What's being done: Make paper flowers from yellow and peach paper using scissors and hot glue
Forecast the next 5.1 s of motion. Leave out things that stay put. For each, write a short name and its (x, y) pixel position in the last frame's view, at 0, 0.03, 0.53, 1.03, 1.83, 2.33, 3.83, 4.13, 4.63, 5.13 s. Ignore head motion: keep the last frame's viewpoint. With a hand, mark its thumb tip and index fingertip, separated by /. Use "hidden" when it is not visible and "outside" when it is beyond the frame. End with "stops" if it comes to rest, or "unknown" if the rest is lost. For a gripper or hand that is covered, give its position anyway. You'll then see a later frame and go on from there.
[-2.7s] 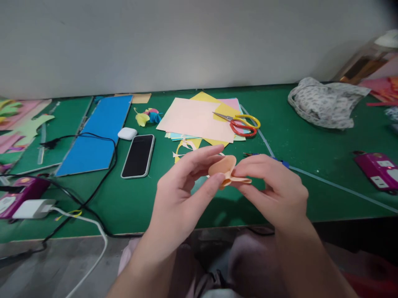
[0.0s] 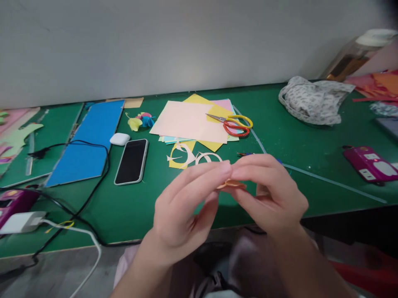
folded peach and yellow paper flower: (229, 184) (228, 183) (236, 196) (229, 204) (227, 184) (226, 178) (220, 164) (217, 163) stops
left hand: (216, 196)/(234, 167) (217, 196)/(232, 167) (218, 209)/(240, 198) (217, 218)/(216, 203) (219, 193)/(230, 175) (216, 178)/(216, 168) (216, 166)/(214, 158) (216, 165)/(211, 156) (217, 169)/(211, 154) (212, 169)/(207, 149)
right hand: (229, 184)/(232, 175) (230, 186)/(231, 179) (239, 198)/(261, 191) (249, 218)/(239, 221) (231, 189)/(238, 178) (226, 184)/(230, 167) (222, 167)/(223, 149) (220, 168)/(223, 146) (220, 170)/(224, 147) (225, 166)/(221, 145)

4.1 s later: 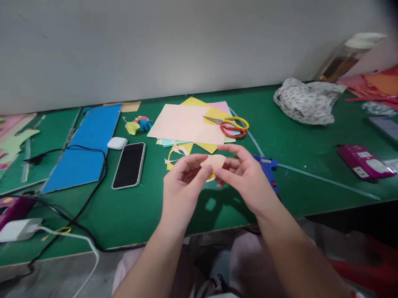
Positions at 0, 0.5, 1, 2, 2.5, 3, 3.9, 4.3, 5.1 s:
folded peach and yellow paper flower: (213, 166) (213, 163) (212, 164) (215, 175) (215, 165) (211, 169) (206, 162) (206, 162) (205, 167)
left hand: (211, 168)/(207, 158) (213, 171)/(207, 157) (208, 171)/(203, 152) (209, 173)/(210, 162) (207, 171)/(204, 155) (202, 169)/(205, 167) (202, 165)/(197, 155) (201, 166)/(198, 155) (202, 165)/(203, 152)
right hand: (215, 170)/(218, 148) (215, 172)/(219, 149) (220, 168)/(216, 147) (223, 167)/(212, 154) (223, 164)/(218, 159) (223, 166)/(216, 162) (220, 166)/(212, 164) (216, 166)/(211, 165) (212, 170)/(209, 171)

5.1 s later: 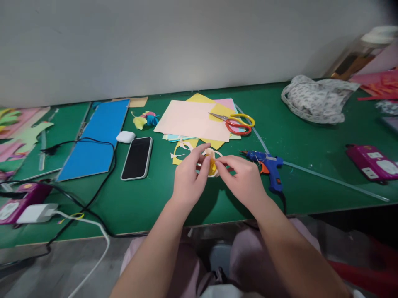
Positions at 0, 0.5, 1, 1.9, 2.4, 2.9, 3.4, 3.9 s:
folded peach and yellow paper flower: (211, 161) (213, 158) (225, 149) (216, 151) (216, 152) (208, 153) (209, 152) (215, 152)
left hand: (208, 159)/(209, 146) (209, 158)/(208, 145) (216, 159)/(209, 146) (218, 164)/(205, 142) (218, 164)/(205, 143) (210, 161)/(199, 143) (215, 162)/(198, 142) (210, 162)/(196, 142)
right hand: (218, 164)/(214, 165) (223, 159)/(219, 161) (236, 150)/(231, 151) (227, 155)/(223, 153) (226, 154)/(223, 153) (217, 160)/(215, 156) (220, 158)/(217, 155) (224, 155)/(221, 155)

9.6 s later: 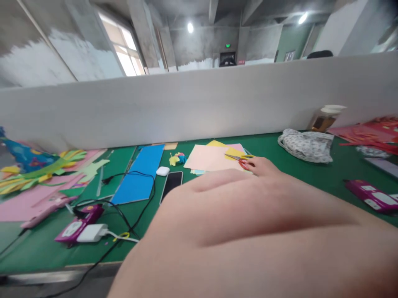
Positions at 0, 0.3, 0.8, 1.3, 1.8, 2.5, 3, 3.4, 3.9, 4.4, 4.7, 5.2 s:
scissors with red and yellow handles: hidden (241, 159) (242, 158) (211, 171) (210, 170) (240, 138) (226, 141) (227, 147) (218, 178) (212, 193) (229, 180) (250, 201)
yellow paper scrap with cutouts: hidden hidden (204, 184) (204, 184) (204, 184) (226, 160) (210, 162) (204, 185) (206, 184) (205, 180) (212, 181) (223, 175)
ring-shaped peach paper scrap: hidden hidden (232, 193) (232, 193) (232, 193) (239, 186) (238, 186) (232, 183) stops

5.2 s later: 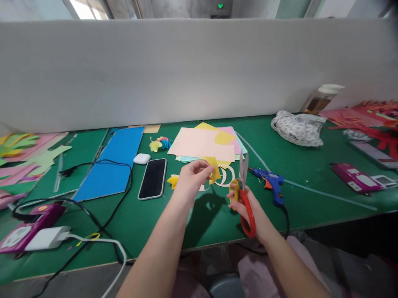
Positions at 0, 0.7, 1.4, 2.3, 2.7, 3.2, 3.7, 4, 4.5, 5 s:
scissors with red and yellow handles: (243, 195) (252, 214) (226, 220) (220, 215) (251, 200) (243, 227) (244, 233) stops
yellow paper scrap with cutouts: (212, 169) (199, 160) (191, 163) (194, 169) (178, 167) (205, 173) stops
left hand: (217, 167)/(210, 169) (203, 160)/(199, 164) (194, 159)/(189, 168) (200, 165)/(201, 167) (196, 163)/(194, 167) (215, 169)/(207, 172) (213, 171)/(209, 170) (212, 172)/(207, 171) (213, 172)/(206, 174) (213, 171)/(205, 174)
right hand: (232, 200)/(232, 187) (235, 223)/(237, 206) (223, 233)/(225, 216) (218, 219)/(221, 203) (242, 210)/(245, 202) (236, 250)/(238, 223) (238, 253)/(240, 228) (237, 254)/(239, 229) stops

